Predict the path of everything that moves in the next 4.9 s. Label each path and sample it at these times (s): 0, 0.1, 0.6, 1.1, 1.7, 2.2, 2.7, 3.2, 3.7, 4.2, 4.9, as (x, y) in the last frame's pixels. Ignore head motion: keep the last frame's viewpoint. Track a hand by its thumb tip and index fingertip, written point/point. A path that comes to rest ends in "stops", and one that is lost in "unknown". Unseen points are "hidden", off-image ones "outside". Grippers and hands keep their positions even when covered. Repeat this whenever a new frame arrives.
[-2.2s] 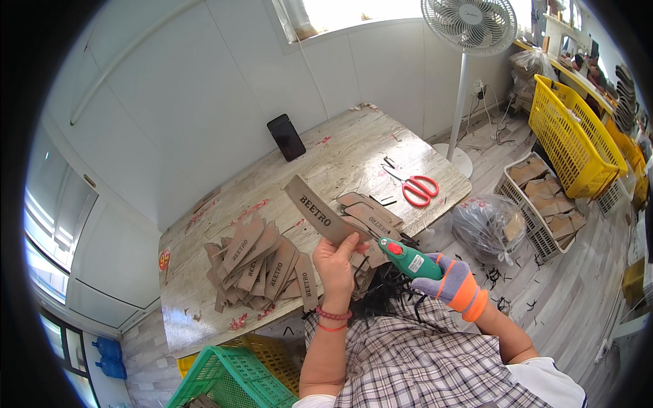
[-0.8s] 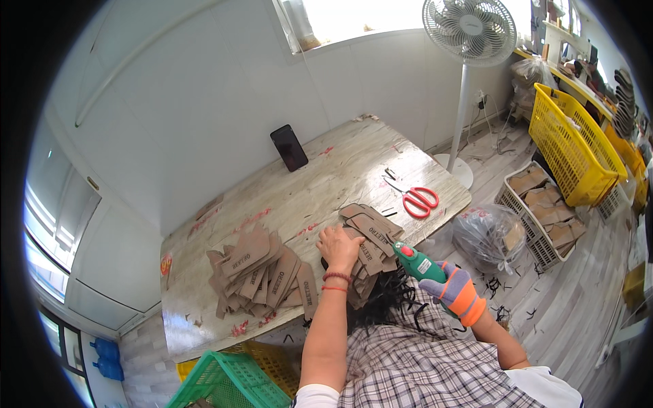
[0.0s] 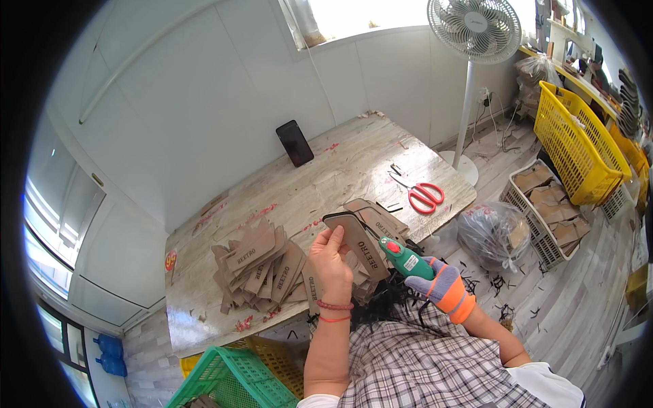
green electric scissors: (407, 261) (407, 261) (413, 256) (411, 262) (410, 257) (412, 260) (411, 260) (414, 263) (422, 257) (418, 261) (404, 258)
brown BEETRO fabric piece: (359, 243) (363, 241) (379, 251) (362, 250) (371, 257) (318, 231) (327, 239) (326, 232) (249, 243) (244, 254) (244, 254)
left hand: (339, 229)/(337, 230) (341, 230)/(340, 230) (362, 236)/(361, 235) (354, 234)/(354, 230) (370, 247)/(369, 244) (333, 238)/(335, 238) (356, 240)/(358, 236) (357, 241)/(359, 237) (281, 228)/(285, 229) (346, 221)/(342, 225) (344, 229)/(342, 228)
right hand: (407, 283)/(416, 264) (407, 283)/(416, 264) (412, 278)/(419, 262) (412, 285)/(418, 266) (411, 281)/(417, 262) (413, 282)/(420, 266) (411, 283)/(418, 266) (417, 286)/(422, 268) (423, 278)/(428, 263) (419, 282)/(425, 269) (404, 281)/(413, 261)

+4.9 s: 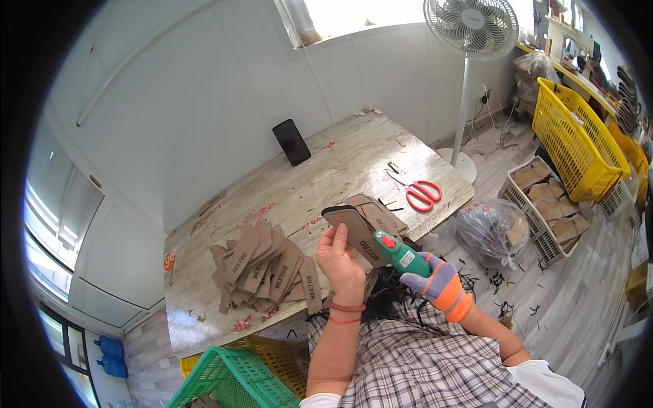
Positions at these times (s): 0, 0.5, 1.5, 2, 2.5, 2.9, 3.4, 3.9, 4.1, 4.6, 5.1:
green electric scissors: (402, 256) (407, 257) (409, 254) (410, 257) (412, 252) (412, 255) (412, 253) (415, 253) (415, 254) stops
brown BEETRO fabric piece: (362, 236) (365, 237) (371, 240) (372, 242) (376, 247) (362, 243) (372, 248) (369, 253) (365, 251) (257, 240) (244, 254)
left hand: (341, 227)/(339, 227) (345, 227)/(343, 227) (353, 231)/(351, 231) (353, 231)/(348, 231) (362, 235)/(359, 235) (351, 233)/(352, 229) (362, 237)/(364, 234) (362, 240)/(363, 237) (361, 239)/(360, 238) (251, 224)/(246, 223) (334, 236)/(327, 238)
right hand: (401, 279)/(411, 259) (407, 279)/(415, 261) (408, 278)/(416, 260) (409, 281)/(417, 262) (410, 276)/(418, 258) (412, 279)/(418, 260) (413, 279)/(419, 259) (417, 278)/(421, 259) (418, 278)/(421, 259) (422, 280)/(426, 264) (415, 280)/(422, 266)

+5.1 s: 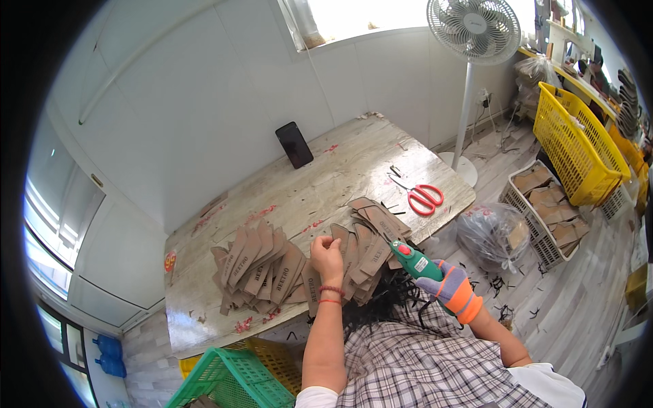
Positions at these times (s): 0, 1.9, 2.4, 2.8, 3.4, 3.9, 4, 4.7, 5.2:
brown BEETRO fabric piece: (339, 245) (366, 253) (353, 237) (335, 229) (329, 236) (330, 235) (330, 235) (323, 232) (325, 226)
left hand: (335, 239)/(329, 241) (359, 245)/(360, 239) (346, 233)/(342, 233) (341, 245)/(340, 245) (356, 244)/(353, 240) stops

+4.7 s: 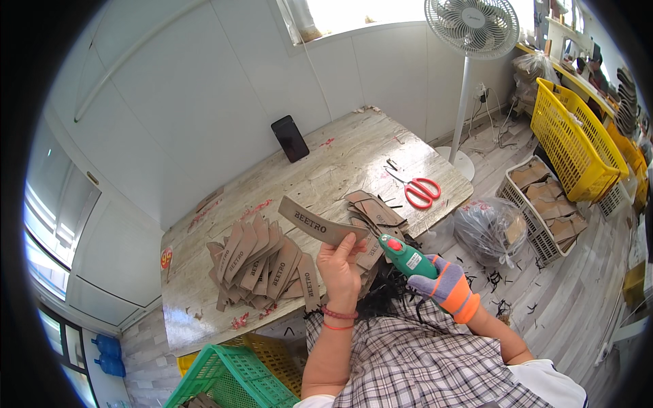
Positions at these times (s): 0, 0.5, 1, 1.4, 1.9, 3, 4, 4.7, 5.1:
brown BEETRO fabric piece: (319, 225) (321, 220) (325, 214) (333, 212) (341, 216) (238, 247) stops
brown BEETRO fabric piece: hidden hidden hidden hidden hidden (325, 246) (345, 237) (363, 241) (374, 249)
left hand: (349, 236)/(348, 233) (352, 236)/(350, 230) (353, 237)/(353, 234) (356, 239)/(359, 237) (365, 244)/(367, 239) (320, 247)/(314, 252) (333, 229)/(333, 225) (346, 230)/(343, 232) (359, 236)/(357, 237)

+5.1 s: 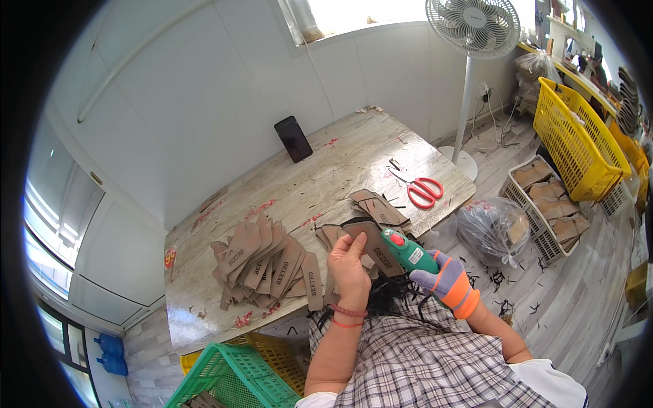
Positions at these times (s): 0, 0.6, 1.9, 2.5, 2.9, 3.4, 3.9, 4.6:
green electric scissors: (410, 252) (410, 258) (411, 258) (416, 259) (415, 262) (398, 260) (405, 254) (411, 252)
brown BEETRO fabric piece: (377, 248) (361, 244) (357, 251) (270, 233) (244, 247) stops
brown BEETRO fabric piece: hidden hidden hidden (345, 251) (344, 247) (326, 244) (365, 241) (362, 243)
left hand: (362, 235)/(359, 236) (352, 233)/(355, 228) (354, 243)/(352, 240) (268, 220)/(266, 221) (347, 244)/(336, 247) (313, 231)/(310, 232) (345, 231)/(342, 231) (353, 235)/(352, 229)

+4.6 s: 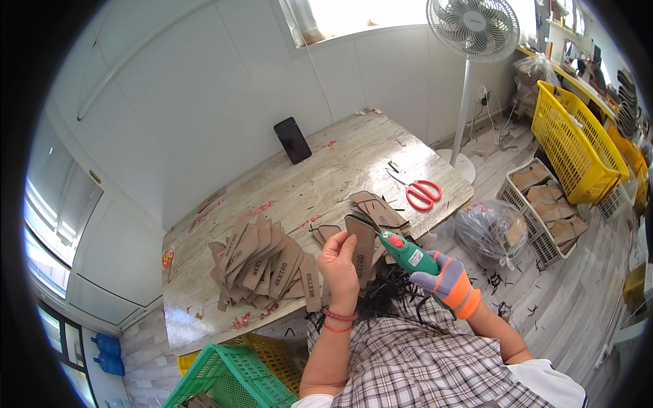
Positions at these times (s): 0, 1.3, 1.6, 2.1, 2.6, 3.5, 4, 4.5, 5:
green electric scissors: (410, 254) (413, 257) (410, 262) (411, 262) (412, 260) (393, 258) (394, 257) (403, 251) (404, 255)
brown BEETRO fabric piece: (361, 245) (333, 229) (327, 236) (329, 233) (267, 224) (244, 248) stops
brown BEETRO fabric piece: hidden hidden hidden hidden (337, 252) (330, 234) (342, 232) (367, 246) (352, 245)
left hand: (352, 237)/(351, 231) (340, 245)/(342, 246) (354, 242)/(353, 238) (358, 243)/(357, 238) (288, 227)/(288, 224) (318, 226)/(317, 226) (326, 228)/(324, 229) (351, 237)/(347, 239) (342, 236)/(342, 230)
right hand: (411, 278)/(415, 263) (415, 278)/(419, 264) (411, 284)/(419, 267) (413, 285)/(419, 269) (413, 282)/(418, 267) (393, 280)/(404, 264) (394, 282)/(402, 261) (404, 275)/(411, 258) (406, 281)/(412, 260)

